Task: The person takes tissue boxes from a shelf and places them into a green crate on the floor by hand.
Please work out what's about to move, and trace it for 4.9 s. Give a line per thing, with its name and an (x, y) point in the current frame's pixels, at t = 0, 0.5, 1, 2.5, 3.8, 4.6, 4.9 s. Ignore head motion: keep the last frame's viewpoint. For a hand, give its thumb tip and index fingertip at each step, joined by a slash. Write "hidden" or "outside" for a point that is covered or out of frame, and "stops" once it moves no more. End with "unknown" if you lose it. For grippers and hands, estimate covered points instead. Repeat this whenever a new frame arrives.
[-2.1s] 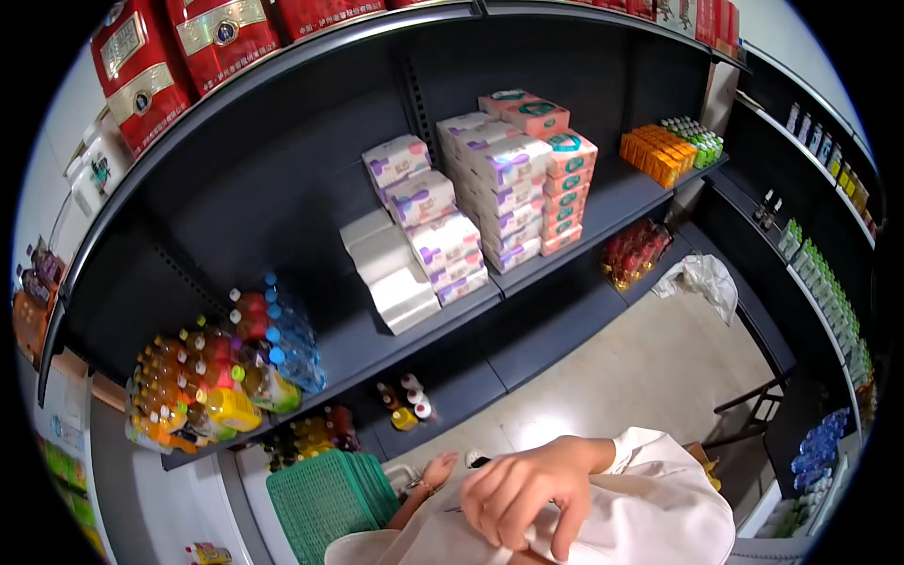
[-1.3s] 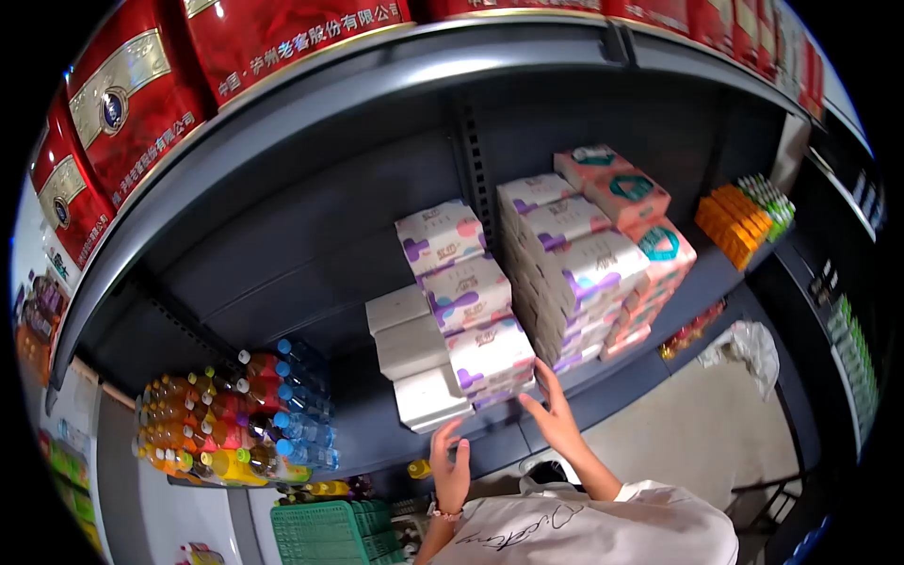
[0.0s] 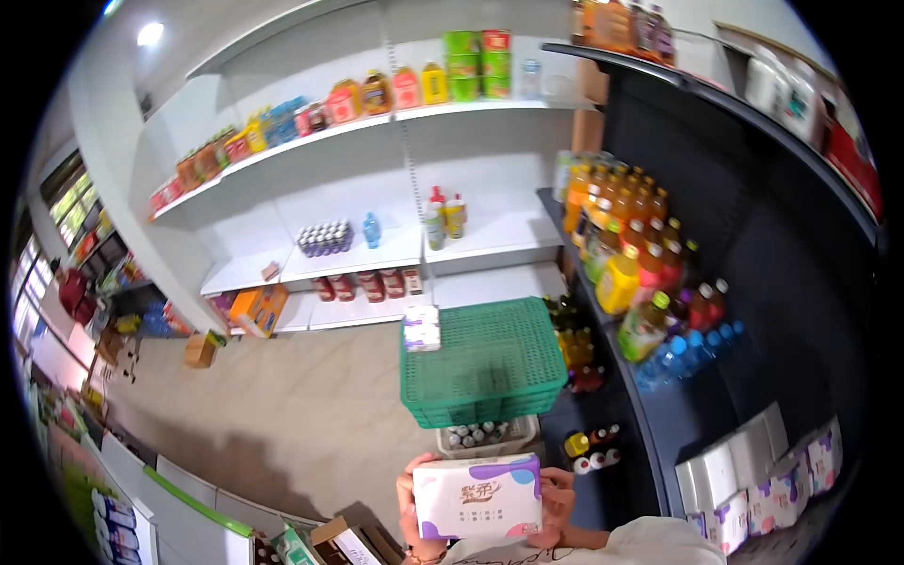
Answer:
white and purple tissue pack: (477, 496) (312, 463) (264, 421) (146, 363) (135, 337) (125, 329) (123, 335)
left hand: (414, 506)/(432, 486) (249, 459)/(267, 461) (227, 425)/(235, 426) (130, 371)/(137, 359) (121, 340)/(127, 335) (112, 333)/(117, 328) (111, 340)/(115, 336)
right hand: (545, 528)/(548, 481) (335, 445)/(320, 409) (259, 377)/(257, 383) (141, 337)/(138, 347) (134, 318)/(131, 328) (123, 314)/(122, 322) (120, 323)/(119, 331)

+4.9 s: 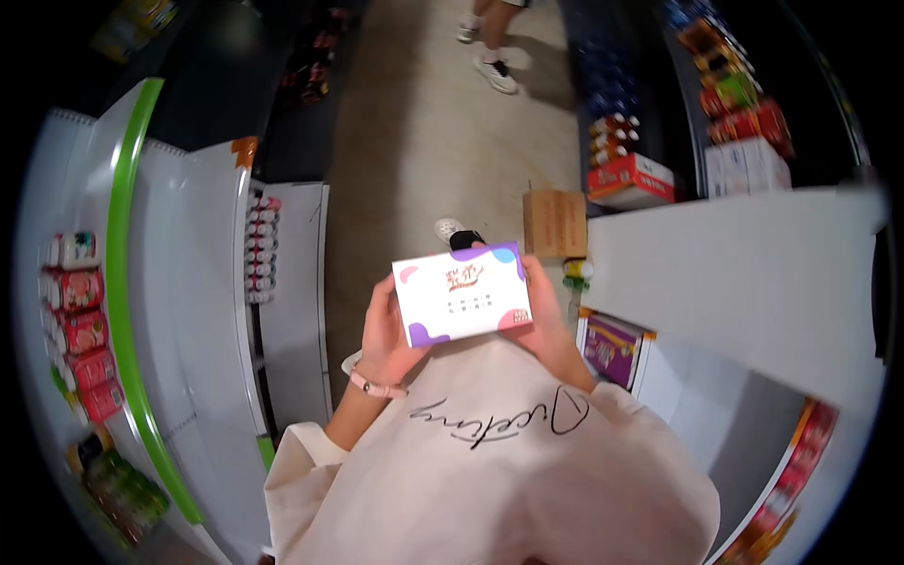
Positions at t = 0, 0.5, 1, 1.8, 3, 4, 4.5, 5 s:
white and purple tissue pack: (462, 294) (375, 238) (384, 311) (389, 342) outside outside outside outside
left hand: (393, 272)/(436, 257) (295, 277)/(315, 233) (374, 381)/(352, 344) (426, 400)/(381, 390) outside outside outside outside
right hand: (513, 257)/(473, 252) (381, 171)/(343, 200) (324, 268)/(332, 308) (306, 345)/(338, 370) outside outside outside outside

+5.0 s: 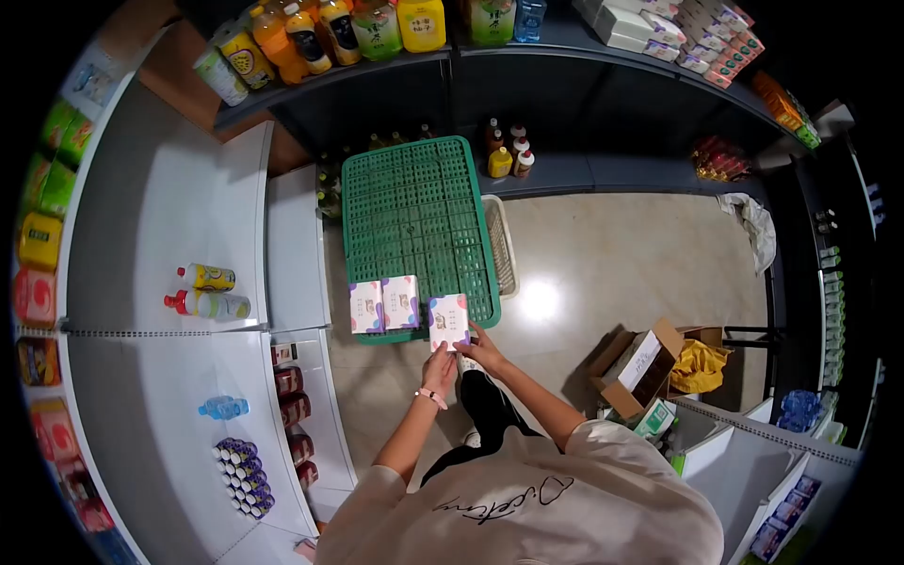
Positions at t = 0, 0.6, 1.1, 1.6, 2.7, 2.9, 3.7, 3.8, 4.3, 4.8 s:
white and purple tissue pack: (448, 322) (435, 300) (435, 300) (435, 300) hidden hidden hidden hidden hidden hidden
white and purple tissue pack: outside outside outside outside outside outside outside outside outside (692, 17)
left hand: (444, 343)/(447, 344) (442, 337)/(443, 331) (451, 449)/(450, 445) (462, 471)/(457, 474) (645, 257)/(645, 256) (659, 188)/(655, 185) (670, 44)/(670, 41) (672, 27)/(670, 23) outside (695, 2)/outside
right hand: (453, 344)/(466, 319) (462, 321)/(460, 310) (559, 432)/(558, 432) (574, 481)/(573, 480) (672, 289)/(666, 284) (685, 223)/(679, 223) (688, 68)/(682, 65) (688, 48)/(686, 45) outside (711, 26)/(723, 25)

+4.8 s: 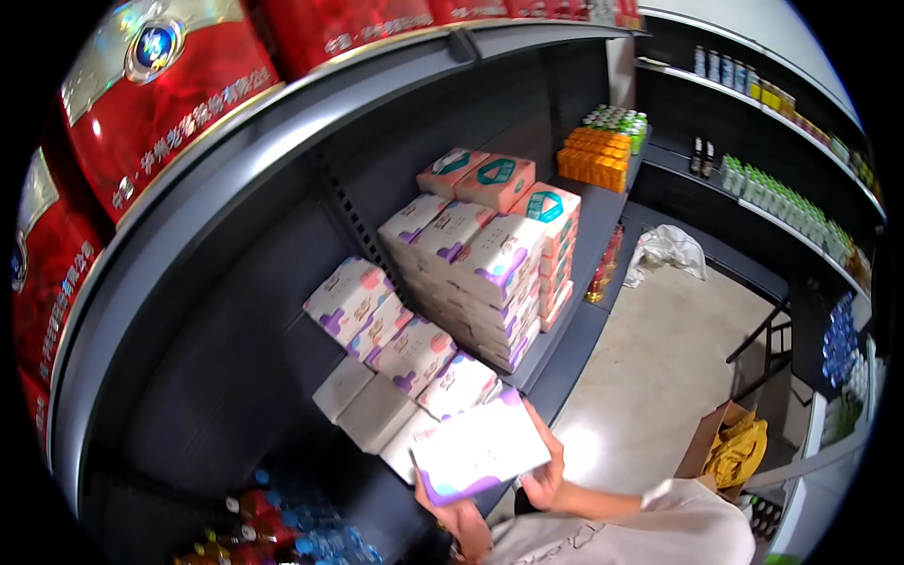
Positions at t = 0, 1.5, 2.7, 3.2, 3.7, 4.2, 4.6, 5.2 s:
white and purple tissue pack: (479, 448) (787, 323) (778, 213) (772, 178) (744, 162) (702, 128) (684, 129) (710, 148)
left hand: (467, 507)/(423, 464) (789, 296)/(773, 289) (773, 189)/(764, 188) (765, 161)/(759, 158) (736, 150)/(731, 147) (695, 117)/(690, 115) (684, 121)/(678, 120) (723, 150)/(719, 153)
right hand: (520, 476)/(534, 424) (805, 336)/(810, 325) (795, 211)/(789, 214) (789, 173)/(780, 174) (759, 154)/(751, 156) (717, 118)/(708, 120) (694, 118)/(681, 117) (706, 129)/(696, 133)

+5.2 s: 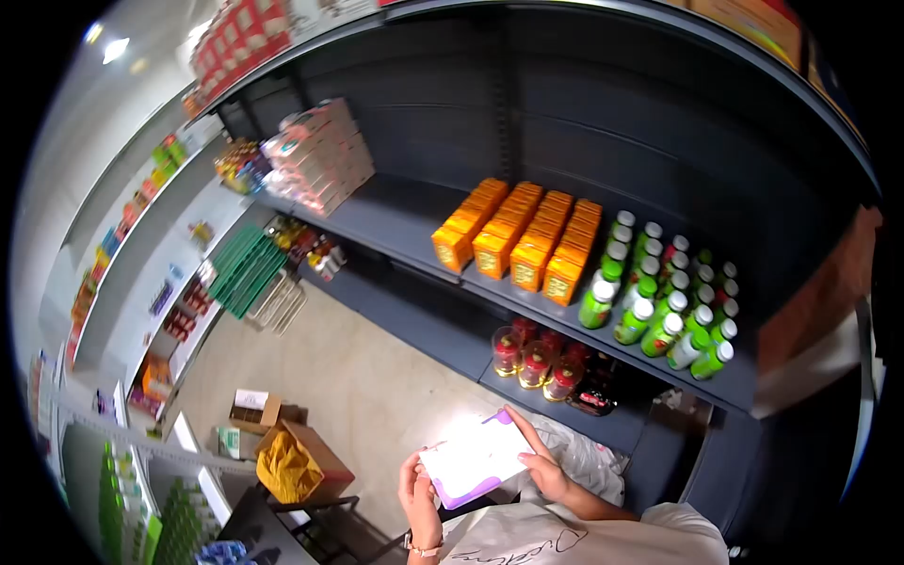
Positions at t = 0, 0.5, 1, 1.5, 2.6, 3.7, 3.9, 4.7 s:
white and purple tissue pack: (477, 458) (307, 423) (246, 407) (205, 332) (168, 282) (182, 259) (193, 270) (211, 280)
left hand: (426, 471)/(425, 453) (268, 441)/(270, 428) (224, 424)/(227, 415) (187, 348)/(189, 343) (158, 296)/(161, 292) (175, 262)/(177, 269) (185, 271)/(188, 279) (203, 278)/(207, 281)
right hand: (524, 458)/(512, 411) (322, 415)/(316, 383) (242, 390)/(245, 369) (203, 311)/(206, 301) (164, 265)/(167, 260) (178, 249)/(182, 244) (190, 261)/(196, 256) (208, 278)/(214, 270)

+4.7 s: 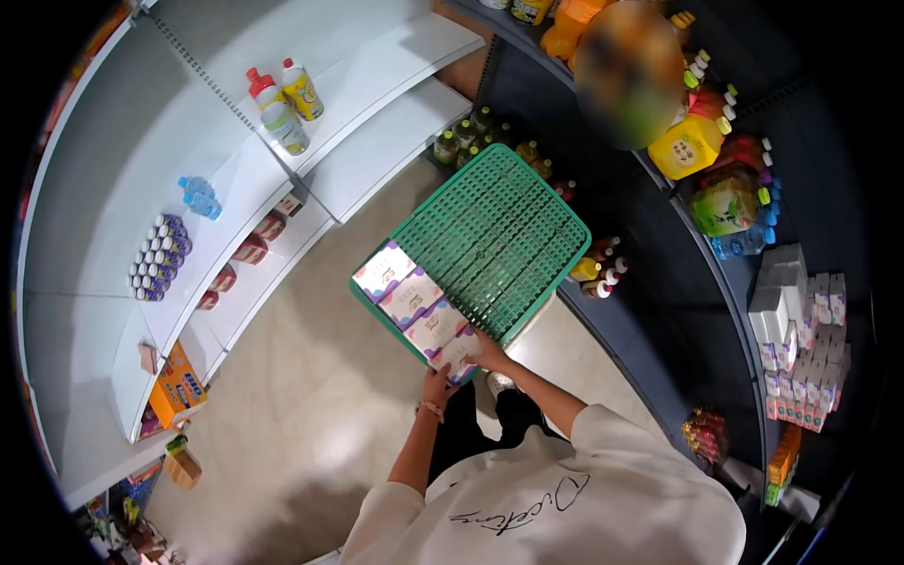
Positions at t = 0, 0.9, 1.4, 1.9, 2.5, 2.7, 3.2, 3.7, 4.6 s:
white and purple tissue pack: (829, 390) (829, 390) (829, 390) (829, 390) (830, 387) (830, 390) (806, 418) (784, 465) outside
left hand: (448, 363)/(447, 358) (594, 365)/(595, 367) (713, 436)/(710, 432) (787, 421)/(791, 415) (828, 399)/(833, 379) (829, 402)/(832, 377) (799, 439)/(804, 417) (775, 486)/(779, 472) outside
right hand: (464, 361)/(467, 324) (627, 428)/(628, 412) (686, 455)/(688, 447) (770, 433)/(771, 429) (830, 413)/(835, 420) (830, 418)/(836, 420) (804, 454)/(812, 433) (785, 485)/(800, 466) outside

